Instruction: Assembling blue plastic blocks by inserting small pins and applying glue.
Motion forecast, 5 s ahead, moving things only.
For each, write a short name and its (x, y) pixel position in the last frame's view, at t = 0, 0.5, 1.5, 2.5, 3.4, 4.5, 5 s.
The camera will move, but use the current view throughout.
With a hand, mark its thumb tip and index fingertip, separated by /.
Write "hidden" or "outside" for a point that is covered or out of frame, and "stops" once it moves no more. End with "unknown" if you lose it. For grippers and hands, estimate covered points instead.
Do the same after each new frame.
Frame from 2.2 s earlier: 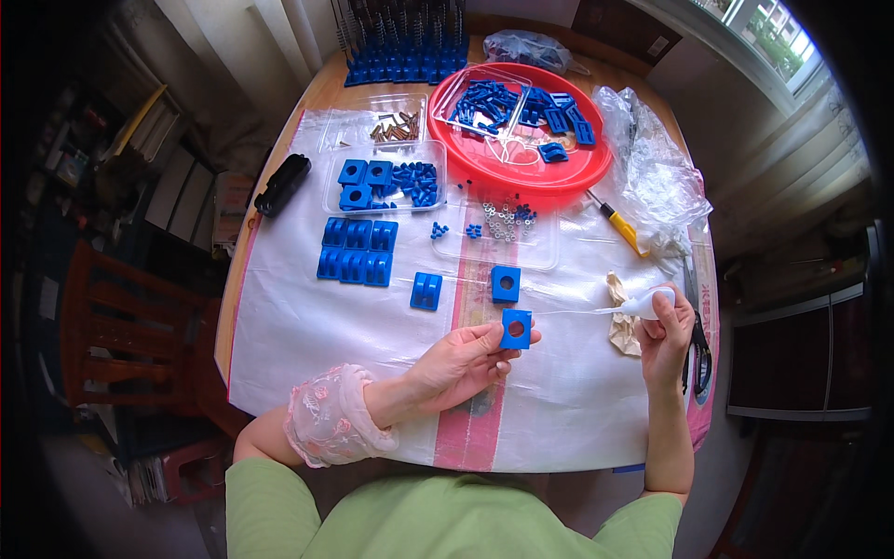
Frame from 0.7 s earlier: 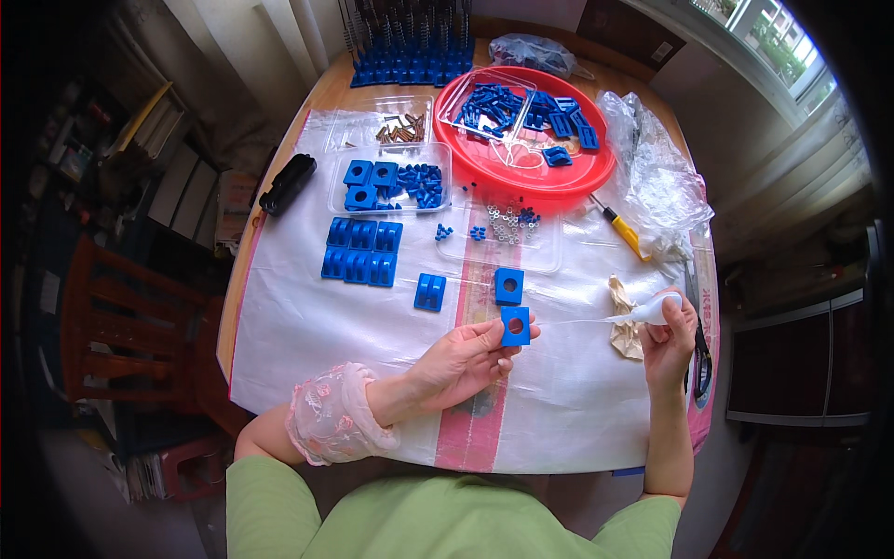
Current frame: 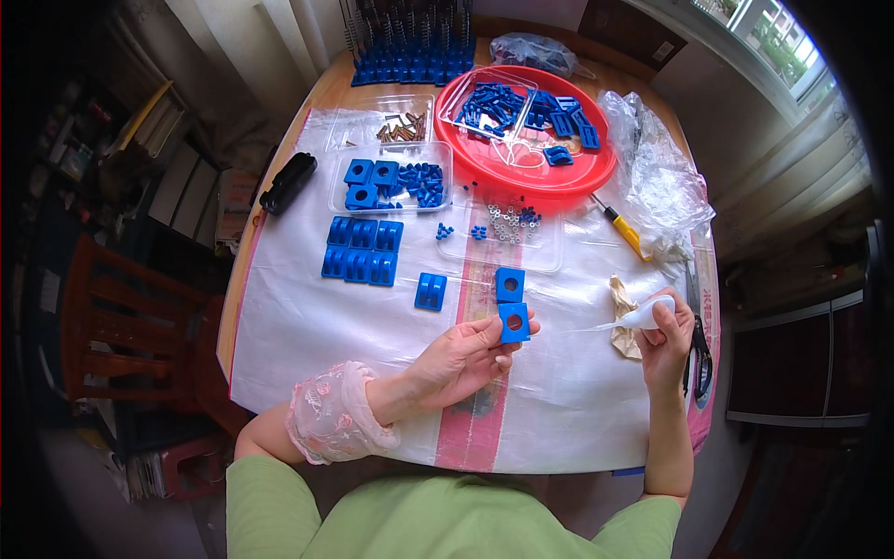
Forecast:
right hand: (660, 302)/(657, 312) (660, 300)/(658, 315) (647, 307)/(642, 317) stops

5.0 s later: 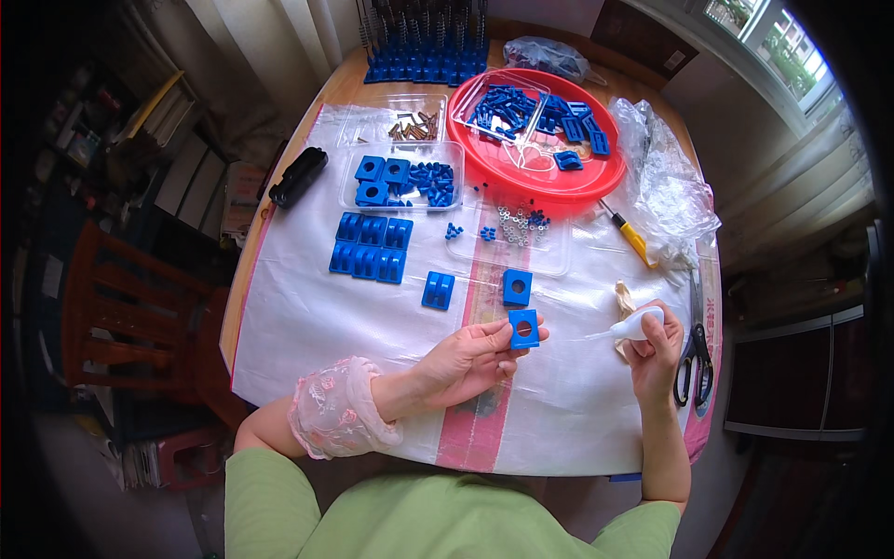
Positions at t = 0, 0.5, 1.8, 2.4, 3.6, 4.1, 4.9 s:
blue square block with round hole: (524, 328) (524, 329) (524, 328) (521, 324) (515, 317) (518, 319) (506, 298)
white glue bottle with thin nozzle: (638, 324) (638, 325) (640, 324) (671, 297) (614, 251) (606, 256) (606, 256)
left hand: (511, 325)/(538, 321) (510, 325)/(538, 320) (511, 325)/(538, 320) (508, 322)/(536, 315) (501, 313)/(529, 307) (502, 315)/(529, 309) (484, 292)/(521, 297)
right hand: (647, 314)/(643, 322) (648, 313)/(641, 320) (648, 314)/(641, 319) (681, 297)/(670, 297) (599, 258)/(615, 254) (610, 259)/(632, 239) (508, 339)/(501, 269)

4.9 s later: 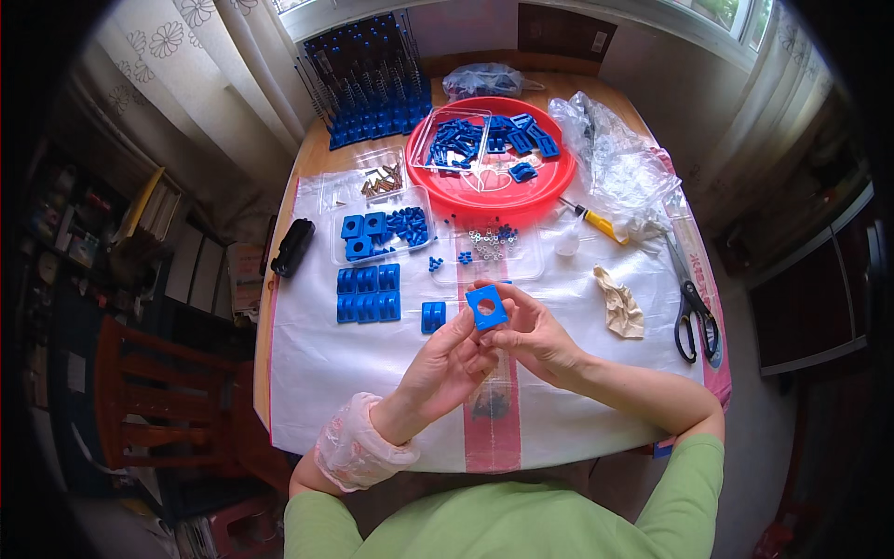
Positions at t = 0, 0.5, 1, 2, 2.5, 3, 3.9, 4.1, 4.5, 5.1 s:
blue square block with round hole: (486, 307) (489, 311) (522, 296) (498, 342) (500, 334) (502, 337) (534, 307) (530, 313) (532, 299) (514, 303)
blue plate with two curved ridges: (433, 317) (433, 317) (433, 317) (433, 317) (433, 317) (433, 317) (433, 317) (434, 313) (480, 306) (492, 313)
left hand: (465, 306)/(500, 303) (468, 308)/(497, 308) (447, 299)/(464, 310) (495, 336)/(522, 323) (488, 333)/(517, 328) (484, 332)/(524, 331) (433, 305)/(407, 311) (444, 317)/(417, 313) (474, 312)/(478, 301) (474, 311)/(506, 309)
right hand: (495, 341)/(478, 284) (495, 334)/(474, 286) (527, 327)/(518, 281) (522, 325)/(504, 307) (521, 341)/(503, 311) (515, 355)/(505, 314) (543, 324)/(542, 288) (540, 329)/(536, 293) (543, 322)/(533, 283) (526, 321)/(517, 283)

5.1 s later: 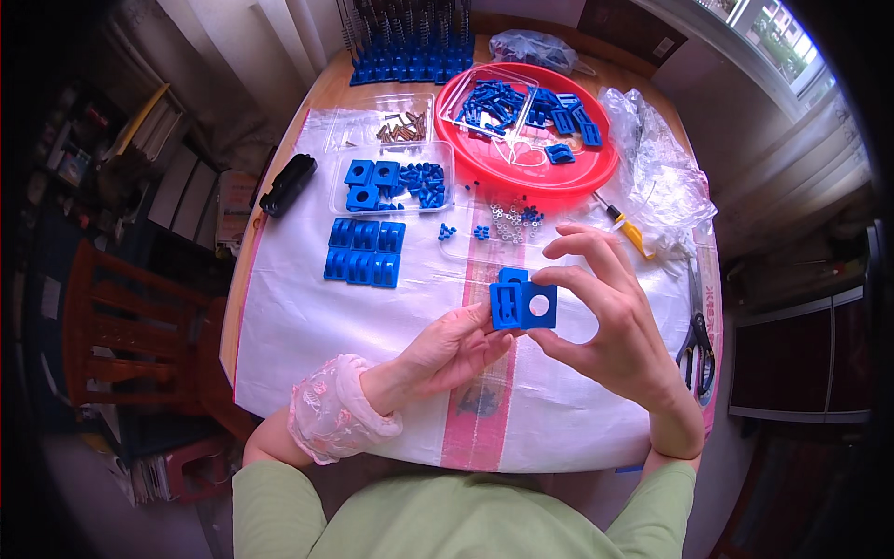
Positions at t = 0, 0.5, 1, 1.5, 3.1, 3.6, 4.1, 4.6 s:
blue square block with round hole: (539, 305) (518, 313) (514, 318) stops
left hand: (484, 298)/(518, 301) (489, 303)/(523, 306) (495, 309)/(529, 310) stops
right hand: (546, 326)/(549, 284) (531, 333)/(528, 293) (528, 335)/(517, 297) stops

